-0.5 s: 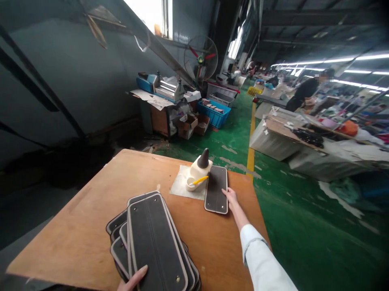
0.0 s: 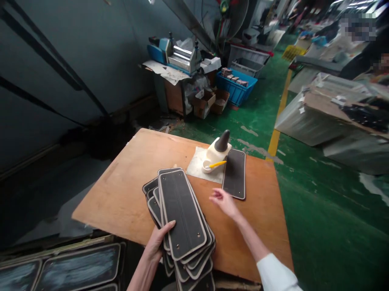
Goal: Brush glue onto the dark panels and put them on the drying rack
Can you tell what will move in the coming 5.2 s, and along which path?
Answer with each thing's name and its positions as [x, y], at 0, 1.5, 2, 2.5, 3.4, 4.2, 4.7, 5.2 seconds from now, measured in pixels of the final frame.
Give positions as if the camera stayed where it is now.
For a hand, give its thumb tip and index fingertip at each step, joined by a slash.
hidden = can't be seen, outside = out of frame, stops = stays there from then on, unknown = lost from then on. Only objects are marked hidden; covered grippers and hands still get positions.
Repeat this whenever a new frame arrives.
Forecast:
stack of dark panels: [178, 226] [183, 226] [183, 222] [182, 217] [176, 227] stops
dark panel with beige edging: [181, 213] [198, 216] [261, 204] [258, 181] stops
dark panel with beige edging: hidden hidden hidden [189, 210] [201, 211] [274, 250] [275, 246] [272, 244]
right hand: [212, 198]/[217, 190] [208, 213]/[215, 217] [277, 208]/[280, 211] [269, 180]/[272, 183] [209, 222]/[215, 227] [291, 271]/[292, 271] [305, 264]/[297, 269] [278, 253]/[294, 259]

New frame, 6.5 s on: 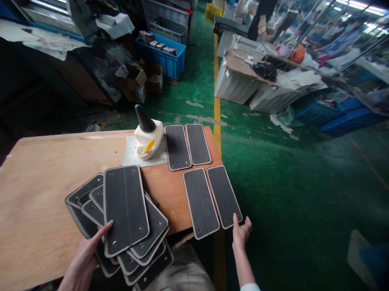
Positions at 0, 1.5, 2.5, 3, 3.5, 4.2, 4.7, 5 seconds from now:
stack of dark panels: [119, 226] [106, 236] [79, 251] [36, 268] [39, 265] stops
dark panel with beige edging: [224, 196] [216, 191] stops
dark panel with beige edging: [126, 209] [124, 210] [162, 205] [118, 233] [122, 217] stops
dark panel with beige edging: hidden hidden [132, 224] [131, 213] [131, 213] [141, 214] stops
dark panel with beige edging: hidden hidden [84, 251] [42, 271] [44, 266] stops
left hand: [117, 224]/[113, 222] [92, 223]/[105, 219] [79, 241]/[82, 236] [40, 263]/[45, 255] [42, 260]/[45, 253] stops
right hand: [234, 213]/[242, 214] [132, 212]/[141, 210] [169, 213]/[172, 214] [136, 229]/[135, 231] [135, 217]/[138, 214] [162, 185]/[162, 188] stops

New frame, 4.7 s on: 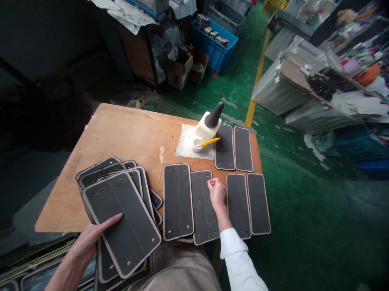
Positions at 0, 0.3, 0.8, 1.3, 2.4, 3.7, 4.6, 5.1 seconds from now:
left hand: [123, 217]/[119, 210] [123, 217]/[120, 210] [122, 217]/[120, 211] [123, 217]/[120, 211] [124, 219]/[120, 211] [127, 220]/[124, 209] [129, 221]/[125, 210] [130, 221]/[127, 213]
right hand: [210, 182]/[210, 183] [210, 182]/[210, 183] [211, 183]/[210, 183] [211, 182]/[211, 184] [214, 232]/[213, 235] [215, 237]/[218, 240] [226, 252]/[224, 251] [228, 257]/[224, 260]

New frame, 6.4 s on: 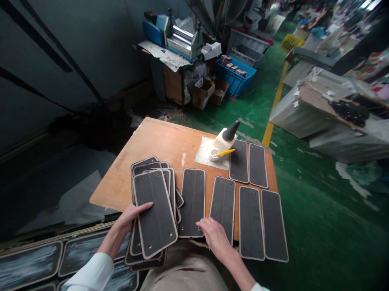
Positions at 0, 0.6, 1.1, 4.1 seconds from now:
stack of dark panels: [153, 212] [142, 199] [142, 191] hidden
dark panel with beige edging: [155, 213] [145, 201] [152, 192] [169, 142]
left hand: [152, 204]/[151, 199] [141, 192]/[142, 188] [142, 179]/[145, 176] unknown
right hand: [204, 227]/[195, 225] [182, 196]/[179, 192] [158, 186]/[166, 186] [185, 165]/[184, 152]

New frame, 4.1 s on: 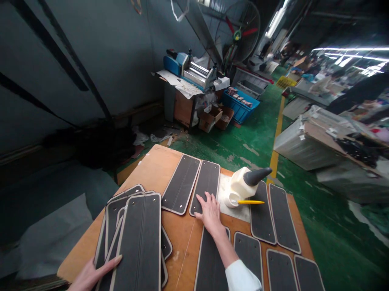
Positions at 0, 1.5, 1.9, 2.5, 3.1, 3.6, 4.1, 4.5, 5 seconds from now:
stack of dark panels: hidden hidden [108, 257] [100, 288] outside outside outside outside outside
dark panel with beige edging: hidden hidden [106, 268] outside outside outside outside outside [171, 284]
right hand: [198, 214]/[197, 196] [167, 169]/[170, 174] [161, 182]/[165, 173] [134, 240]/[138, 238] [144, 254]/[149, 256] [155, 259]/[158, 265] [168, 257]/[170, 262] [194, 250]/[196, 254] [155, 278]/[163, 259]

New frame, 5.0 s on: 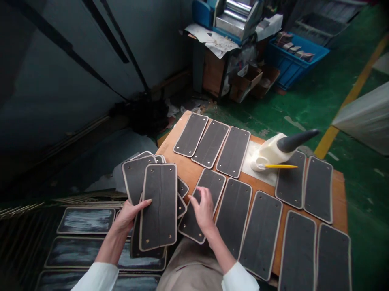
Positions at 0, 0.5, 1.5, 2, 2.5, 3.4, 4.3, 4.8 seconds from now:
stack of dark panels: [152, 206] [150, 207] [130, 205] [112, 198] [102, 197] [123, 204] [102, 221] [108, 222]
dark panel with beige edging: [159, 206] [167, 203] [179, 195] [172, 192] [177, 190] [180, 184] stops
dark panel with beige edging: hidden hidden hidden hidden [135, 199] [152, 205] [153, 177] [153, 178]
left hand: [152, 202]/[149, 194] [154, 197]/[153, 194] [128, 199]/[128, 194] [107, 200]/[104, 195] [98, 205]/[92, 197] [111, 212]/[112, 203] [94, 226]/[95, 222] [96, 232]/[99, 221]
right hand: [192, 197]/[196, 189] [179, 192]/[181, 195] [192, 189]/[193, 194] [185, 190]/[186, 191] [188, 190]/[189, 190] [154, 195]/[159, 199] [158, 185]/[163, 189] [154, 187]/[158, 191]

